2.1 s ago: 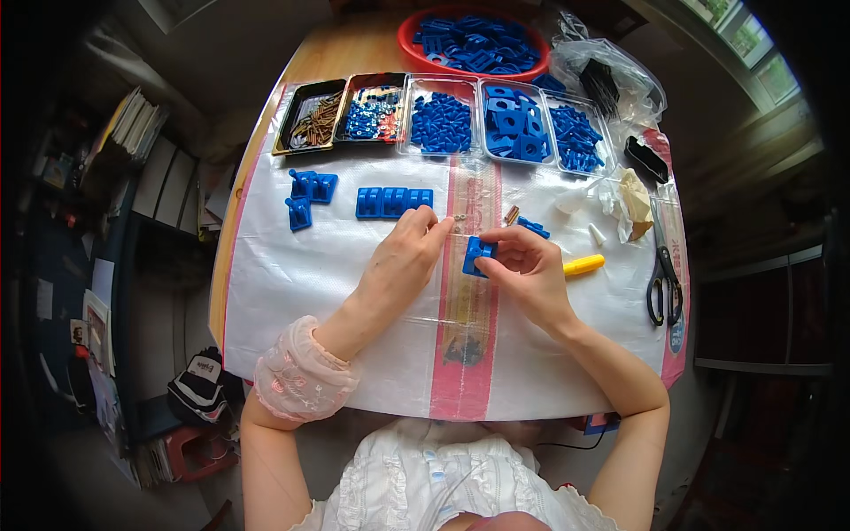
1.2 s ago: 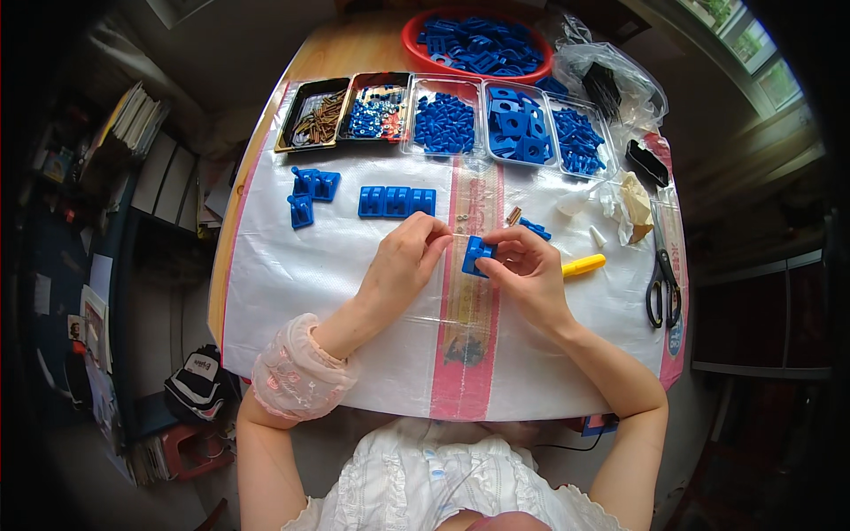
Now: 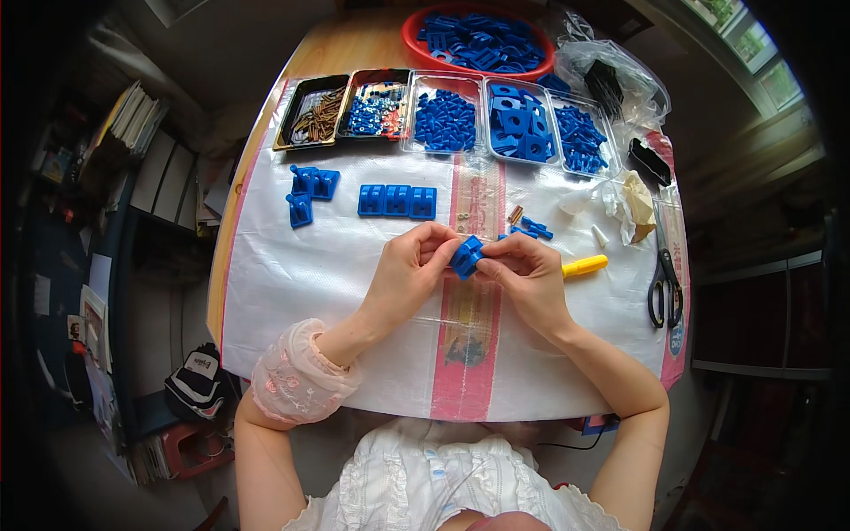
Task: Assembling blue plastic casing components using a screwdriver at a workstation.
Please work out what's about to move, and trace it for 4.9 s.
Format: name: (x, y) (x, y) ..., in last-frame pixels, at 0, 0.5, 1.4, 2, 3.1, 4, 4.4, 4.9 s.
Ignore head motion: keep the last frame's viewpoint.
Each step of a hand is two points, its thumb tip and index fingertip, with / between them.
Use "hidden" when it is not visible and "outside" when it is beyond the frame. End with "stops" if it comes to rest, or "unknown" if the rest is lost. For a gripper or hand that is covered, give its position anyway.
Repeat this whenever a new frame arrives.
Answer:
blue plastic casing with lever: (466, 258) (473, 253) (471, 252) (473, 253) (459, 237) stops
yellow-handled screwdriver: (575, 268) (575, 268) (575, 268) (575, 268) (528, 279) (523, 281) (519, 285) (516, 288)
left hand: (456, 243)/(461, 243) (462, 254)/(467, 240) (456, 249)/(463, 241) (457, 249)/(465, 242) (442, 238)/(446, 230) stops
right hand: (483, 263)/(483, 254) (489, 258)/(490, 251) (480, 266)/(484, 252) (491, 252)/(493, 243) (520, 292)/(532, 269) (523, 296)/(531, 284) (519, 298)/(529, 286) (512, 307)/(521, 274)

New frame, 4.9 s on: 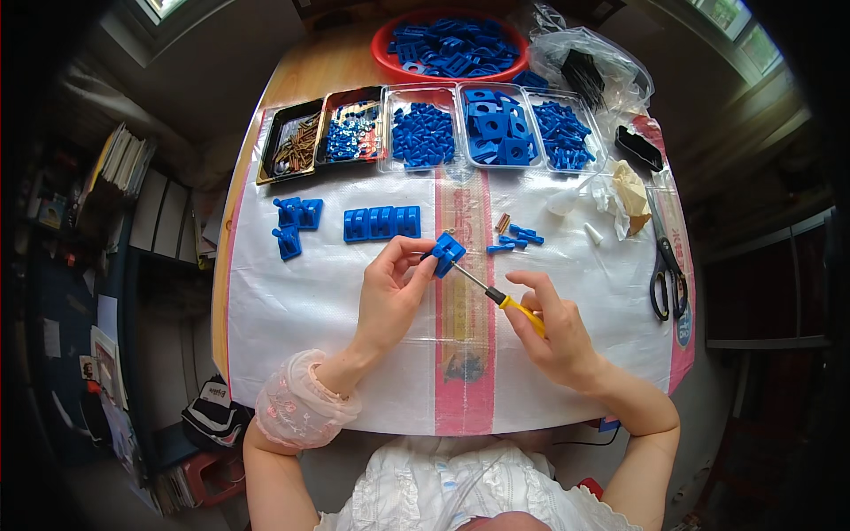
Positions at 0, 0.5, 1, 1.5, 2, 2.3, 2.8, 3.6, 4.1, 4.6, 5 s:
right hand: (507, 318)/(513, 284) (511, 313)/(523, 310) (501, 310)/(510, 294) (503, 310)/(518, 295) (503, 309)/(516, 284) (503, 309)/(522, 297) (507, 304)/(514, 283) (508, 306)/(516, 278) (508, 302)/(522, 293) stops

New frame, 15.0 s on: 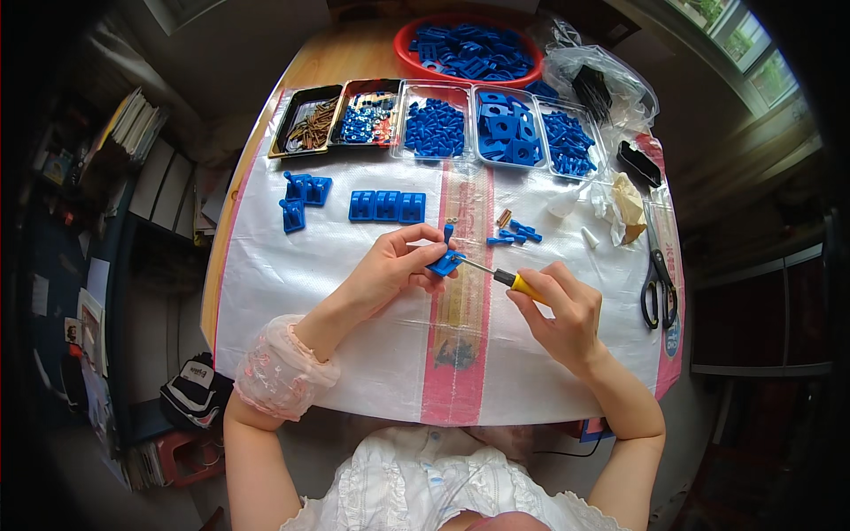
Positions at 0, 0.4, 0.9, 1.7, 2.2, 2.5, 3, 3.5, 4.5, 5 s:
yellow-handled screwdriver: (515, 281) (514, 287) (511, 294) (509, 291) (508, 291) (515, 287) (513, 290) (513, 290) (506, 297) (505, 295)
left hand: (441, 243)/(450, 247) (443, 247)/(450, 249) (444, 253)/(448, 252) (446, 257)/(451, 253) (448, 257)/(459, 251) (449, 264)/(462, 248) (447, 261)/(462, 247) (444, 257)/(458, 250) (448, 266)/(460, 259) (448, 266)/(459, 259)
right hand: (513, 292)/(525, 275) (512, 295)/(523, 278) (519, 298)/(520, 289) (501, 302)/(511, 295) (501, 300)/(512, 289) (513, 296)/(521, 280) (511, 298)/(520, 282) (517, 300)/(521, 282) (505, 306)/(511, 292) (498, 304)/(510, 293)

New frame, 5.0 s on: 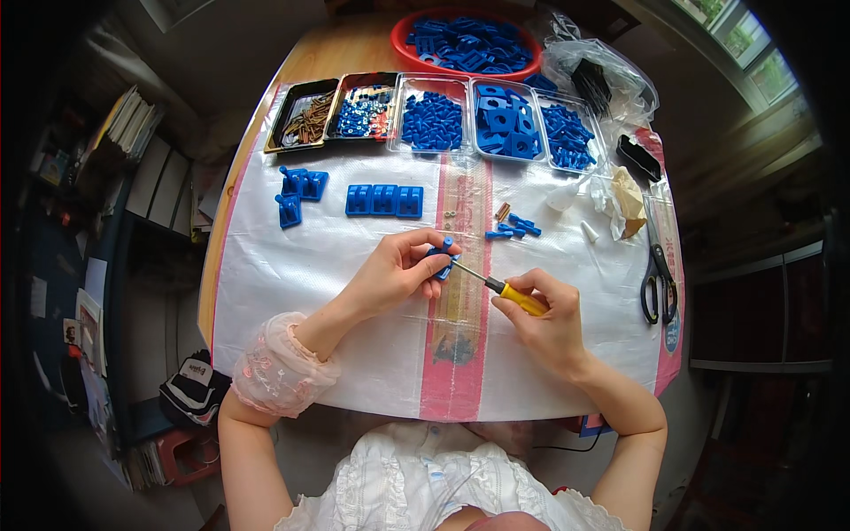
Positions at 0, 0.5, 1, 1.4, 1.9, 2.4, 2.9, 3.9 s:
left hand: (447, 261)/(457, 254) (445, 249)/(456, 241) (431, 233)/(453, 234) (434, 236)/(455, 245) (438, 242)/(456, 252) (432, 230)/(453, 241) (440, 237)/(458, 241) (449, 250)/(458, 250)

